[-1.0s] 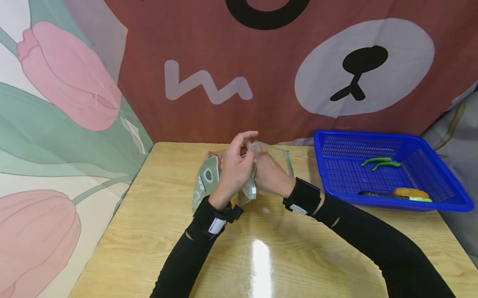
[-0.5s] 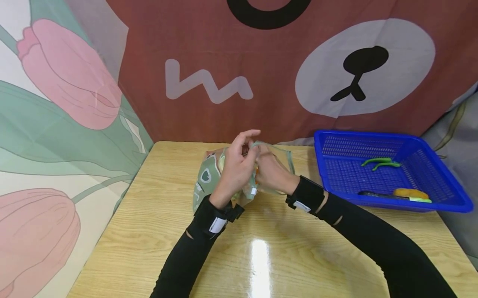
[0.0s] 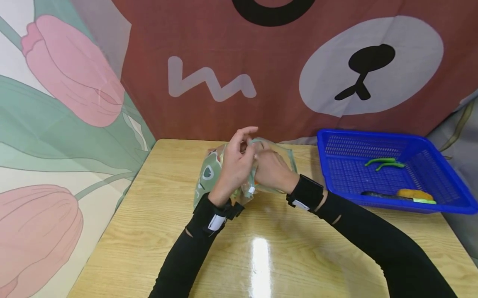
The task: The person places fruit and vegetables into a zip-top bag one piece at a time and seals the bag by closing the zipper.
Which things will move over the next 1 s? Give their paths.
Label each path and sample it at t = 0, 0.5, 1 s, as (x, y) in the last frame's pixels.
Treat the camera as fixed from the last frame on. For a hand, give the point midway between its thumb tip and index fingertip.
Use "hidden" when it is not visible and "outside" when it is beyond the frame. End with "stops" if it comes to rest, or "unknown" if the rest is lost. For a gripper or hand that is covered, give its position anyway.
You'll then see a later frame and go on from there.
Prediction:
clear zip-top bag: (232, 174) (244, 174) (248, 172)
right hand: (254, 158) (273, 167) (340, 130)

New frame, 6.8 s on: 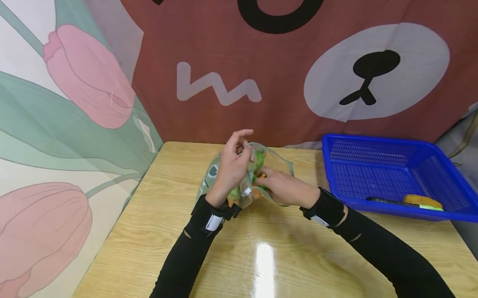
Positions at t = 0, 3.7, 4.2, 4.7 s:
yellow potato: (422, 201) hidden hidden (393, 174)

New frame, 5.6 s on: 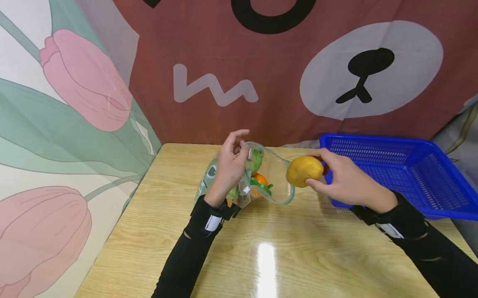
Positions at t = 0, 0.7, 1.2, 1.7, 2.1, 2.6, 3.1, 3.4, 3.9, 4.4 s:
yellow potato: (305, 171) (266, 173) (256, 174) (250, 170) (244, 180) (236, 191) stops
left hand: (251, 138) (254, 149) (240, 145) (244, 140) (246, 135) (242, 136) stops
right hand: (309, 170) (269, 173) (259, 175) (250, 170) (242, 173) (275, 167) (334, 159) (349, 172) (357, 194) unknown

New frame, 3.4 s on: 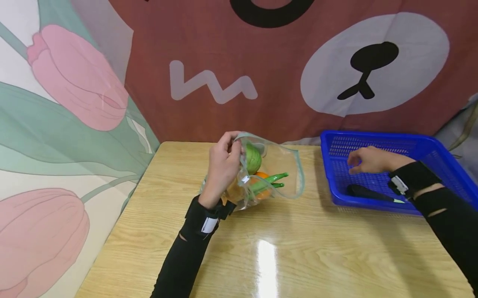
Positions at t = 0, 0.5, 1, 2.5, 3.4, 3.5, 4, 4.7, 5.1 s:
dark purple eggplant: (370, 194) (367, 193) hidden (317, 150) (266, 167) (265, 166) (260, 175) hidden hidden
orange: (262, 183) (262, 183) (262, 183) (262, 183) (262, 183) (262, 183) (262, 183) (268, 192) (271, 198)
right hand: (350, 170) (359, 193) unknown

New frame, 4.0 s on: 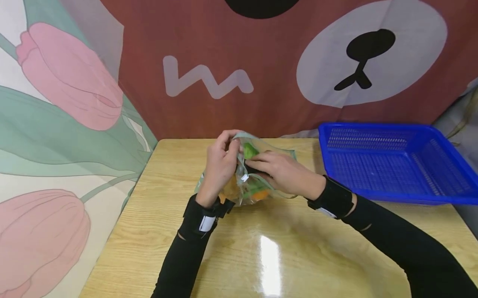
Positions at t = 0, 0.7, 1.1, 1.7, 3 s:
clear zip-top bag: (248, 172) (252, 169) (251, 168) (254, 163) (237, 162)
pair of green chili peppers: (256, 189) hidden hidden (266, 169) (229, 162)
yellow potato: (232, 189) (234, 185) (234, 180) (236, 170) (216, 158)
dark purple eggplant: (254, 169) hidden hidden (257, 155) (238, 149)
orange: (260, 195) (260, 191) (261, 190) (267, 176) (238, 174)
left hand: (243, 136) (246, 136) (244, 133) (243, 139) (184, 135)
right hand: (253, 170) (248, 178) (246, 171) (244, 140) (278, 130)

